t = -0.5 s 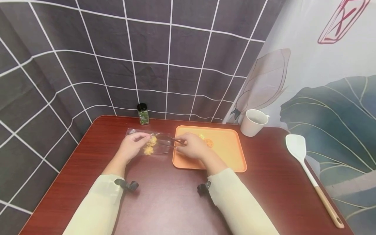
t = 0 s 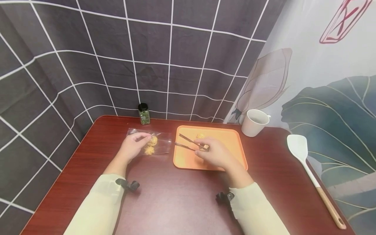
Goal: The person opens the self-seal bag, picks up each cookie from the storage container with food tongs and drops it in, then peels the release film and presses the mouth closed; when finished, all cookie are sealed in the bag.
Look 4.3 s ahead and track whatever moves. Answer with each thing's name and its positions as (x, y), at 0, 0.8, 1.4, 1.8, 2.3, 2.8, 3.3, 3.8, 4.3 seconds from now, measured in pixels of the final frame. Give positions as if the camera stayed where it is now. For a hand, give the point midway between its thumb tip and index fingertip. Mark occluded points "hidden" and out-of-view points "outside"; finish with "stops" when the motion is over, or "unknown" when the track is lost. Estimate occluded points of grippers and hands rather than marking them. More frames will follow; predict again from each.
metal food tongs: (194, 146) (226, 146) (227, 147) (226, 148) (225, 148) (221, 144) (192, 143) (177, 143) (172, 145)
orange ring cookie: (209, 143) (209, 143) (209, 143) (209, 143) (209, 142) (203, 138) (175, 139) (162, 142) (156, 145)
right hand: (197, 147) (228, 148) (228, 149) (227, 151) (227, 150) (222, 146) (195, 145) (180, 145) (173, 148)

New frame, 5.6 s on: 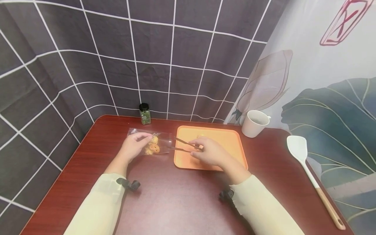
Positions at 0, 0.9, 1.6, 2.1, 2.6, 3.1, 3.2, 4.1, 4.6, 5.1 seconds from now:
metal food tongs: (192, 148) (219, 152) (220, 152) (220, 152) (216, 151) (213, 150) (213, 150) (190, 141) (176, 142) (174, 143)
pale round cookie: (203, 148) (203, 148) (203, 148) (203, 147) (199, 146) (198, 147) (198, 146) (173, 139) (161, 139) (160, 141)
right hand: (192, 149) (219, 153) (222, 155) (222, 154) (218, 153) (215, 153) (215, 152) (191, 143) (178, 143) (176, 145)

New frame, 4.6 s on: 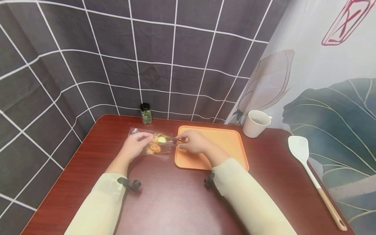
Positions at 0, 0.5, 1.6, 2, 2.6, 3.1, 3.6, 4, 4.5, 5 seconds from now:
metal food tongs: (177, 142) (175, 142) (196, 145) (212, 147) (219, 143) (217, 142) (216, 142) (208, 142) (187, 142) (176, 141)
yellow swirl cookie: (202, 137) (202, 137) (202, 137) (202, 137) (202, 137) (202, 136) (202, 136) (192, 136) (171, 139) (161, 139)
right hand: (179, 143) (177, 144) (198, 148) (213, 149) (220, 145) (218, 144) (217, 144) (208, 143) (189, 144) (177, 144)

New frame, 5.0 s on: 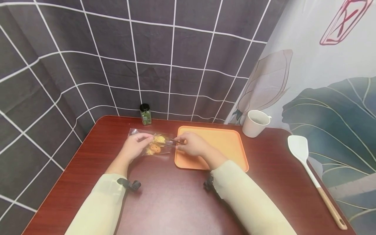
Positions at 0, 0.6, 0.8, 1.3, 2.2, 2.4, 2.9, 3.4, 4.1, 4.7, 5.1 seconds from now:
metal food tongs: (176, 142) (172, 140) (173, 140) (184, 143) (234, 149) (245, 151) (267, 154) (275, 161) (274, 164) (276, 169) (276, 169)
right hand: (177, 145) (173, 143) (174, 143) (185, 144) (235, 150) (248, 151) (271, 156) (280, 162) (279, 165) (263, 152) (237, 146)

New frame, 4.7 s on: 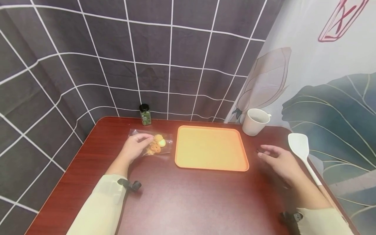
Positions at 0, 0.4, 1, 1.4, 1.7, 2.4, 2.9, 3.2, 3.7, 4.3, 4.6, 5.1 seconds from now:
left hand: (154, 138) (155, 138) (154, 138) (154, 138) (154, 138) (155, 138) (155, 137) (155, 137) (156, 136) (160, 124) (165, 126) (163, 128)
right hand: (263, 151) (237, 145) (202, 139) (182, 136) (174, 134) (171, 135) (171, 136) (170, 134) (167, 131) (166, 128) stops

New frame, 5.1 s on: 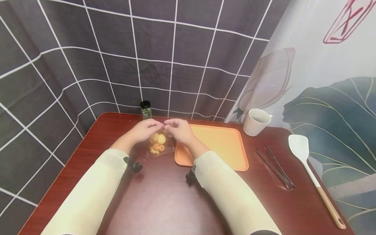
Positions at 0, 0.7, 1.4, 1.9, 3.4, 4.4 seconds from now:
left hand: (164, 126) (163, 128) (161, 124) (161, 123) (161, 124) (157, 122)

